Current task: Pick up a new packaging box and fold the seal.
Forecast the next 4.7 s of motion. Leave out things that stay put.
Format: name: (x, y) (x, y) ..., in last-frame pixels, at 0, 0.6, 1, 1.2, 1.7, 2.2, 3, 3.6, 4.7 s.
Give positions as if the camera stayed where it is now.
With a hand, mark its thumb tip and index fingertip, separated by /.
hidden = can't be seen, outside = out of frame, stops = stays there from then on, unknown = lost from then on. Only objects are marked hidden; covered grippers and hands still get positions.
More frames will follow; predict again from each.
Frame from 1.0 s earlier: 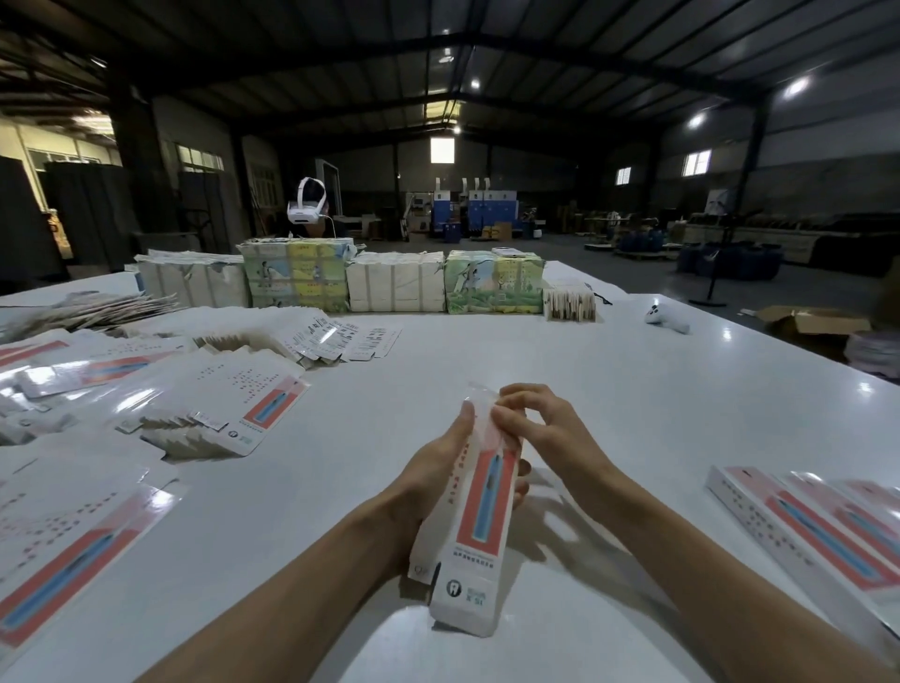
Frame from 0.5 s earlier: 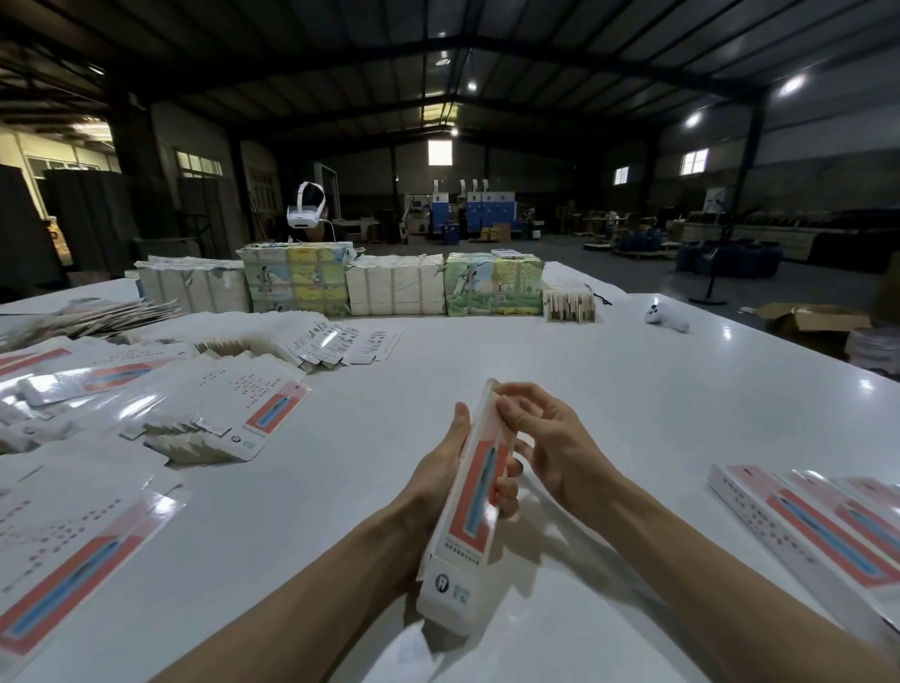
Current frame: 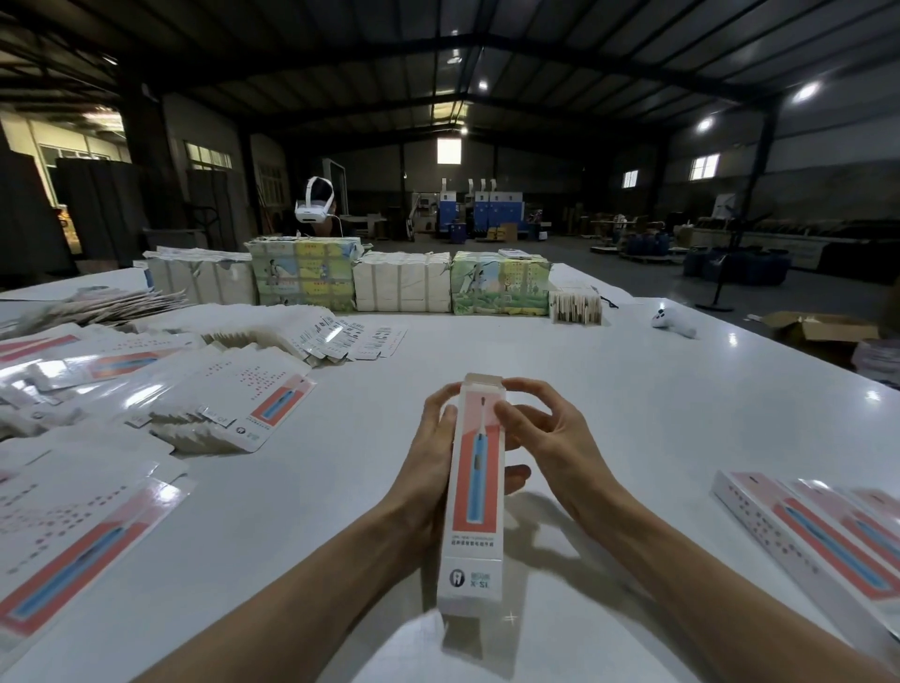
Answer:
white and red toothbrush box: (475, 490) (477, 494) (477, 508) (480, 509) (478, 511) (477, 509) (482, 504) (492, 469) (852, 576)
left hand: (468, 404)/(469, 387) (525, 464)/(479, 398) (530, 482)/(497, 407) (533, 481)/(497, 407) (534, 480)/(488, 396) (532, 479)/(492, 402) (526, 462)/(480, 403) (454, 393)/(452, 396) (478, 468)/(485, 470)
right hand: (498, 399)/(502, 383) (514, 389)/(506, 390) (524, 406)/(507, 395) (530, 401)/(509, 394) (519, 399)/(509, 401) (517, 404)/(501, 406) (505, 409)/(495, 405) (458, 468)/(473, 418) (778, 546)/(768, 491)

